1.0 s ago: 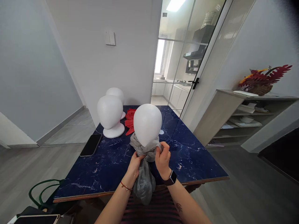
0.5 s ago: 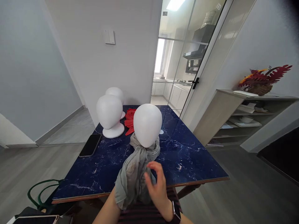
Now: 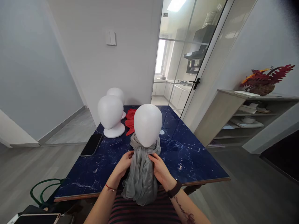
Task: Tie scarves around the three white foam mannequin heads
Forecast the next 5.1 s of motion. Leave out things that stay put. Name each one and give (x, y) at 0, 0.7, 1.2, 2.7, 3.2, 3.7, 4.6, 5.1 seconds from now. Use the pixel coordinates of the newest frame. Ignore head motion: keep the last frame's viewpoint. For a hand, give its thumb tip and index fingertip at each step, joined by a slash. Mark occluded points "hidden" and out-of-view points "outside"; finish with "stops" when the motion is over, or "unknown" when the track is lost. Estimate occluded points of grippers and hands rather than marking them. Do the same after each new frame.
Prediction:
white foam mannequin head: (148, 125) (148, 125) (148, 125) (148, 125) (148, 125) (148, 125) (175, 104) (174, 104)
grey scarf: (142, 169) (147, 161) (147, 163) (147, 169) (147, 169) (147, 169) (164, 148) (166, 141)
left hand: (136, 157)/(136, 152) (124, 139)/(124, 139) unknown
right hand: (149, 156)/(148, 153) (151, 153)/(157, 147) (155, 149)/(157, 151) (159, 151)/(160, 149) (158, 147)/(157, 138) (150, 150)/(152, 138) unknown

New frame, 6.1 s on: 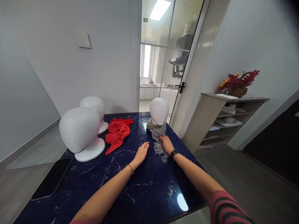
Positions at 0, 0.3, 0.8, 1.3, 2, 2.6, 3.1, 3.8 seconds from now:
white foam mannequin head: (82, 133) (82, 133) (82, 133) (82, 133) (82, 133) (82, 133) (83, 134) (112, 129)
left hand: (148, 144)/(151, 143) (138, 163)/(142, 160) (130, 168)/(134, 166) (118, 161)/(120, 156) (112, 160)/(116, 159) (91, 159)/(90, 155) (80, 153)/(82, 149) (101, 155)/(102, 145)
right hand: (163, 140)/(159, 138) (162, 142)/(161, 140) (161, 150)/(159, 147) (126, 164)/(123, 164) (127, 162)/(123, 162) (127, 163)/(124, 164) (100, 158)/(107, 141) (106, 153)/(117, 140)

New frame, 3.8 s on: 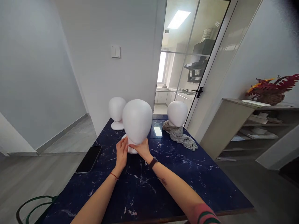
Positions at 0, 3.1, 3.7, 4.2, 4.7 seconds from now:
white foam mannequin head: (137, 124) (147, 132) stops
red scarf: hidden (130, 164) (142, 163) (149, 159) (148, 168)
left hand: (127, 145)/(127, 137) (122, 156)/(125, 147) (107, 148)/(105, 137) (111, 158)/(112, 159) (117, 169)/(123, 166)
right hand: (130, 145)/(139, 135) (143, 165)/(147, 149) (181, 153)/(180, 148) (209, 153)/(206, 151) (199, 161)/(211, 155)

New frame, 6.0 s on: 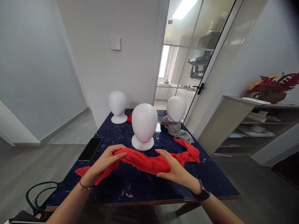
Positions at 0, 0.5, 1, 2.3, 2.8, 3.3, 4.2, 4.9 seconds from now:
red scarf: (144, 162) (138, 147) (146, 112) (158, 138) (152, 150) (148, 152) (149, 151) (155, 155)
left hand: (128, 153)/(130, 155) (93, 122)/(94, 124) (103, 112)/(103, 117) (127, 137)/(128, 136) (139, 153)/(139, 145) (140, 151)/(141, 146) (156, 153)/(155, 150) (150, 169)/(145, 157)
right hand: (159, 176)/(156, 152) (186, 170)/(179, 164) (193, 104)/(194, 108) unknown

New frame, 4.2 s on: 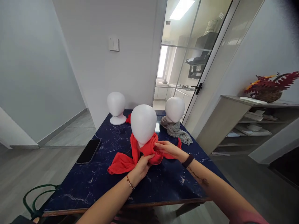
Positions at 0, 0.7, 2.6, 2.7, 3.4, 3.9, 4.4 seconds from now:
red scarf: (148, 152) (154, 157) (137, 148) (138, 149) (141, 150) stops
left hand: (155, 154)/(154, 151) (149, 171)/(144, 159) (131, 140)/(131, 141) (130, 139)/(131, 142) (132, 145)/(132, 141) (132, 147)/(133, 140) (134, 145)/(132, 143)
right hand: (155, 147)/(152, 146) (168, 168)/(165, 172) (139, 105)/(138, 107) (140, 108)/(141, 110) (156, 135)/(154, 132) (158, 140)/(156, 132) (149, 140)/(150, 134)

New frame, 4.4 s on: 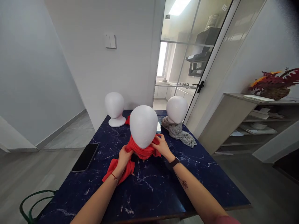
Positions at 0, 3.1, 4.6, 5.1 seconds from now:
left hand: (134, 149)/(132, 147) (143, 151)/(135, 137) (142, 149)/(136, 138) unknown
right hand: (150, 143)/(151, 137) (160, 135)/(156, 133) (149, 155)/(146, 153) (146, 152)/(145, 152)

